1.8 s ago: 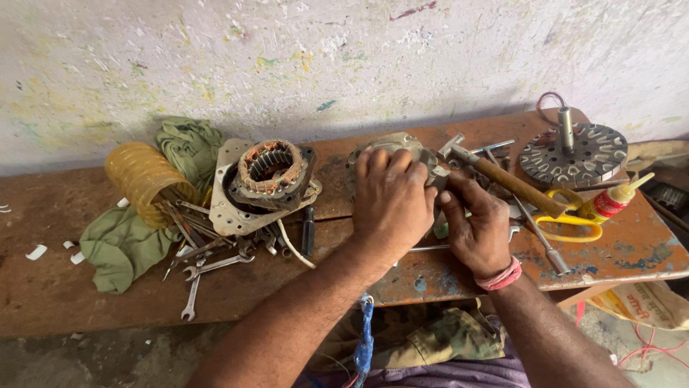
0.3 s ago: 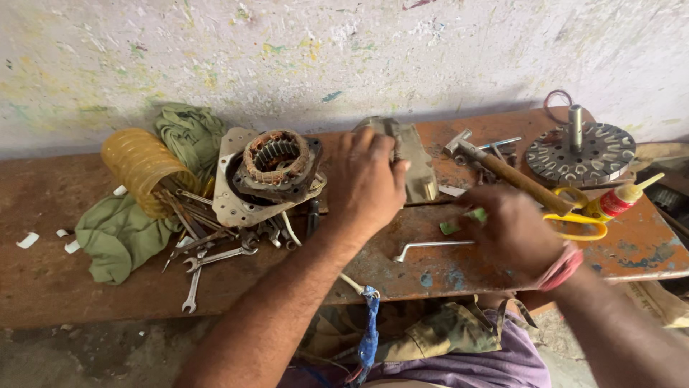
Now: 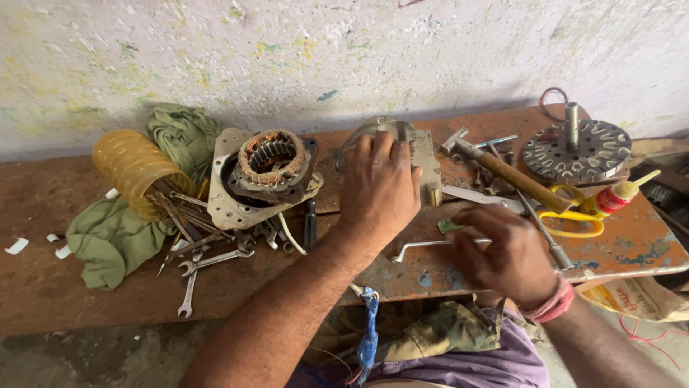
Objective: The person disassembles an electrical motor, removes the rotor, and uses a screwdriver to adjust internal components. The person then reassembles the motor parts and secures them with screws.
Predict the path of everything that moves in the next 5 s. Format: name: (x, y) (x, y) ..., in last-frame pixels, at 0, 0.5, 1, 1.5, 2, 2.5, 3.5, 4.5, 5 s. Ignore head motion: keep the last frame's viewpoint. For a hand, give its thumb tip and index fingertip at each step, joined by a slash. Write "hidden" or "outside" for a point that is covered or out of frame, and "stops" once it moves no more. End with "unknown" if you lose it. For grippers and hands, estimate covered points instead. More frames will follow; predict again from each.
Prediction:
grey metal motor end cover with rusty hub: (405, 164) (400, 167) (393, 175) (404, 175) (404, 174) (404, 172) (406, 173) (411, 172) (412, 173)
yellow and black screwdriver: hidden hidden hidden hidden hidden (188, 180) (263, 103) (504, 239) (563, 183)
left hand: (419, 174)/(399, 144) (432, 179)/(410, 142) (341, 184)/(332, 155) (186, 175)/(200, 160) (191, 161)/(194, 156) (198, 161)/(202, 149) (274, 103)/(263, 78) (444, 172)/(439, 124) (445, 160)/(433, 128)
right hand: (453, 233)/(457, 222) (456, 207)/(459, 177) (437, 187)/(438, 165) (442, 189)/(445, 169) (440, 189)/(445, 169) (440, 188)/(446, 168) (472, 178)/(478, 155) (474, 195)/(479, 191) (498, 165)/(497, 161)

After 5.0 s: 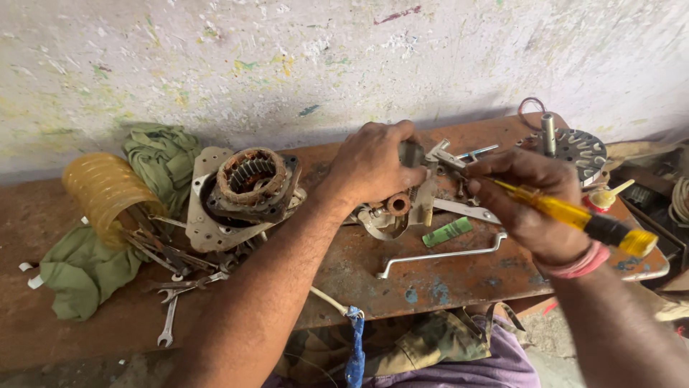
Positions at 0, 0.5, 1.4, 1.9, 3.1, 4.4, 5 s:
yellow and black screwdriver: (541, 203) (542, 155) (502, 224) (478, 229) (477, 224) (507, 229) (510, 209)
left hand: (427, 178)/(415, 147) (430, 174)/(410, 152) (433, 174)/(418, 151) (424, 168)/(418, 142) (424, 167)/(412, 144) (395, 151)/(402, 132) (393, 151)/(404, 142)
right hand: (478, 185)/(477, 181) (477, 174)/(467, 163) (460, 194)/(453, 191) (439, 195)/(444, 184) (431, 195)/(433, 197) (449, 184)/(445, 174) (444, 171)/(444, 170)

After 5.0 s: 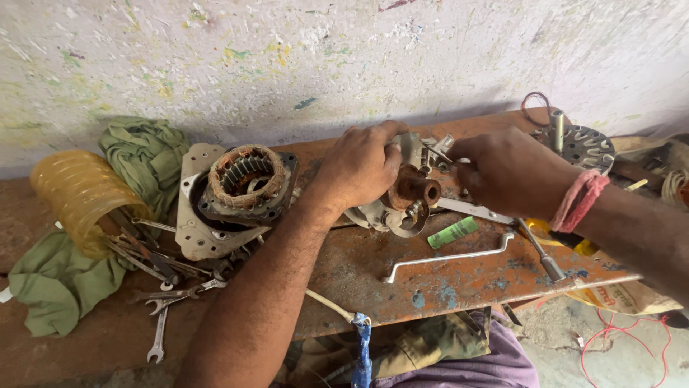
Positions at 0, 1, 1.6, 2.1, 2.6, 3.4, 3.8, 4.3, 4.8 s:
yellow and black screwdriver: (519, 207) (513, 223) (517, 199) (499, 206) (542, 193) (573, 179) (468, 190) (470, 172) (464, 175)
left hand: (395, 146)/(406, 136) (395, 146)/(402, 127) (391, 147)/(401, 135) (396, 147)/(403, 132) (388, 148)/(397, 131) stops
right hand: (450, 167)/(448, 166) (466, 170)/(454, 173) (445, 163)/(450, 175) (432, 159)/(437, 170) (506, 135)/(492, 112) (533, 133)/(498, 147) (424, 155)/(428, 161) (415, 155)/(415, 158) (422, 146)/(418, 152)

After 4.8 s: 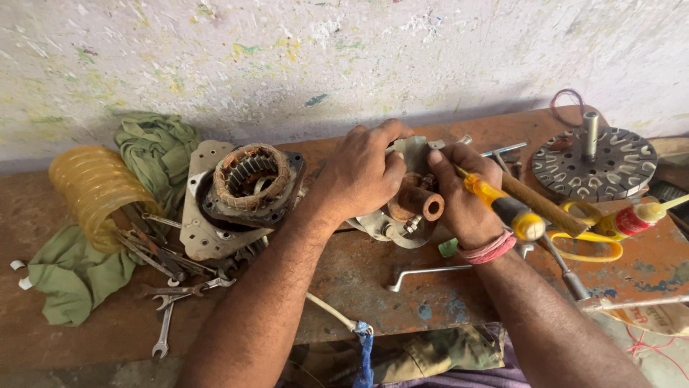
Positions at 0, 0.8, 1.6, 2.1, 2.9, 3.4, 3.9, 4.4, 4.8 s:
grey metal motor end cover with rusty hub: (409, 195) (404, 196) (392, 194) (396, 198) stops
yellow and black screwdriver: (478, 185) (484, 190) (484, 190) (482, 202) (478, 206) (462, 196) (457, 200) (469, 199) (519, 208)
left hand: (395, 158)/(406, 134) (421, 167)/(406, 146) (398, 155)/(403, 143) (417, 168)/(398, 169) (420, 164)/(399, 159) (424, 169)/(397, 158) (418, 160)/(407, 150) (422, 160)/(407, 154) (419, 163)/(405, 156)
right hand: (435, 154)/(430, 159) (428, 153)/(430, 166) (431, 182)/(428, 184) (426, 188)/(423, 185) (426, 185)/(426, 184) (425, 174)/(428, 167) (422, 175)/(428, 170) (443, 158)/(438, 150) (446, 167)/(450, 165)

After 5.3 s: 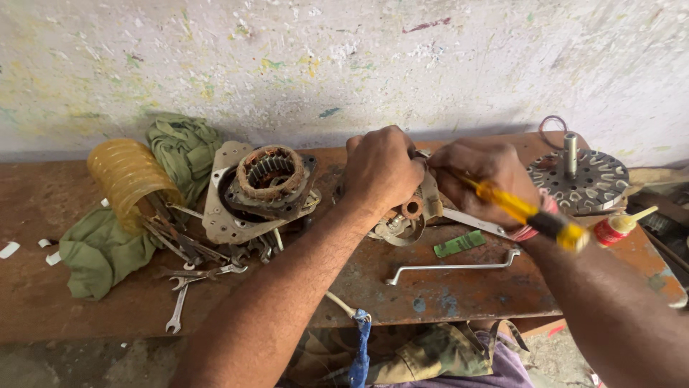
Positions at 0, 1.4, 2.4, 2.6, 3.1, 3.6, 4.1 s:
yellow and black screwdriver: (491, 193) (478, 217) (471, 193) (469, 185) (480, 135) (498, 85) (465, 212)
right hand: (439, 166)/(435, 166) (439, 193)/(438, 197) (429, 172)/(426, 163) (432, 157)/(428, 161) (438, 119)/(430, 138) (461, 79)/(458, 103) (460, 198)/(454, 178)

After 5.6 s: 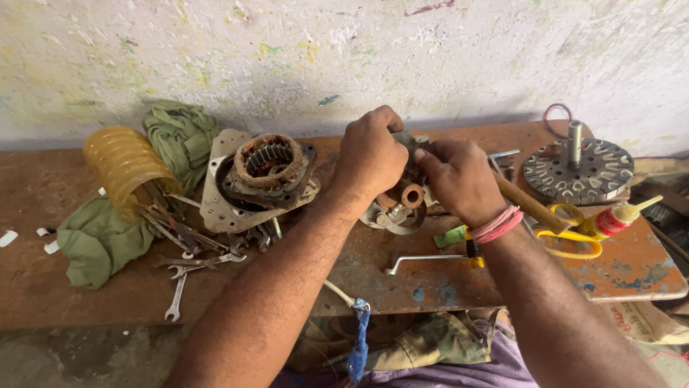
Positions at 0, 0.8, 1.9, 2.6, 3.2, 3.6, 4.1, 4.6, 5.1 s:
left hand: (391, 141)/(398, 128) (400, 136)/(413, 134) (404, 138)/(417, 137) (405, 141)/(418, 139) (405, 138)/(417, 138) stops
right hand: (421, 152)/(424, 159) (429, 144)/(419, 162) (439, 146)/(428, 160) (428, 159)/(425, 162) (431, 154)/(424, 161) (438, 151)/(428, 159) (442, 153)/(430, 160) (430, 153)/(427, 155) (425, 157)/(429, 161)

